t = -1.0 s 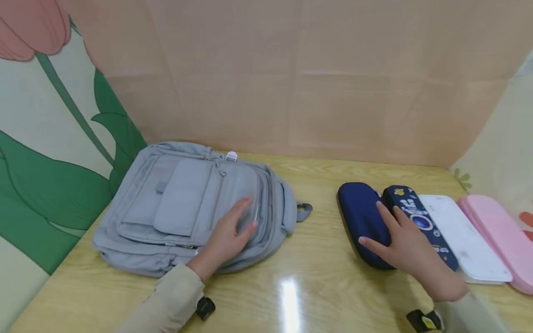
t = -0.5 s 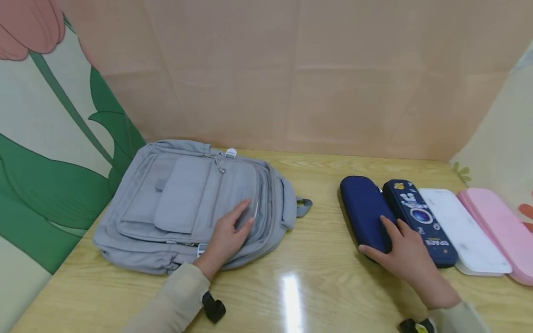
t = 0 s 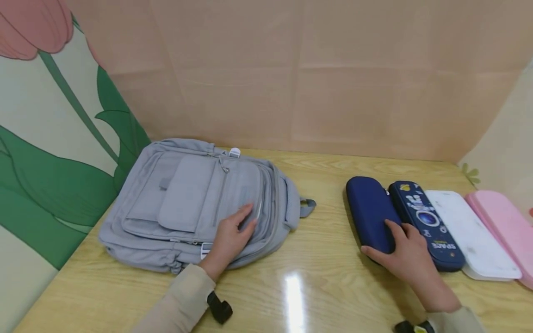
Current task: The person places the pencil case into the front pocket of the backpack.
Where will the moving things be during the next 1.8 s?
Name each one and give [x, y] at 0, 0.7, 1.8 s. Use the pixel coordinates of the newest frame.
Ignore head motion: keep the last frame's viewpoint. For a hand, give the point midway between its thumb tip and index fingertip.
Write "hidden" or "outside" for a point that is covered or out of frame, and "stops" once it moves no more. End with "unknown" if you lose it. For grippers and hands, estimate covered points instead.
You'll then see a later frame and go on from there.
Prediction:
plain navy pencil case: [374, 217] [373, 218] [360, 219]

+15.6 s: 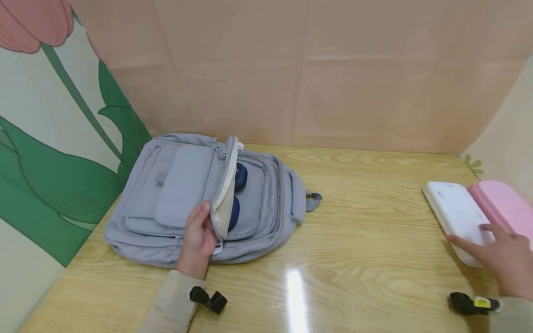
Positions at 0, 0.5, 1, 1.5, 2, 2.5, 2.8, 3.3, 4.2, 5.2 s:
white pencil case: [463, 222] [459, 219] [416, 202] [354, 190] [303, 203] [273, 209] [262, 209] [246, 209] [244, 208] [239, 201]
right hand: [482, 233] [477, 230] [436, 213] [381, 208] [336, 218] [305, 219] [296, 219] [272, 216] [290, 211] [259, 207]

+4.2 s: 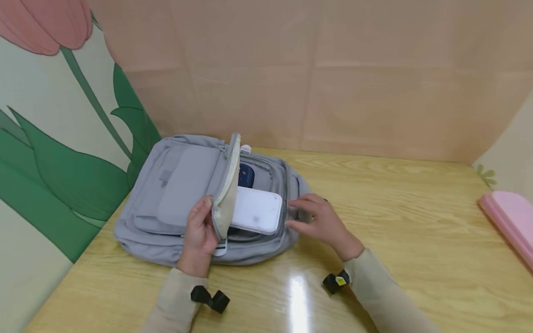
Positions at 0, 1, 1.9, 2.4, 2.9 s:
white pencil case: [250, 210] [246, 203] [243, 196] hidden hidden
right hand: [296, 215] [265, 210] [249, 208] [244, 210] [255, 204]

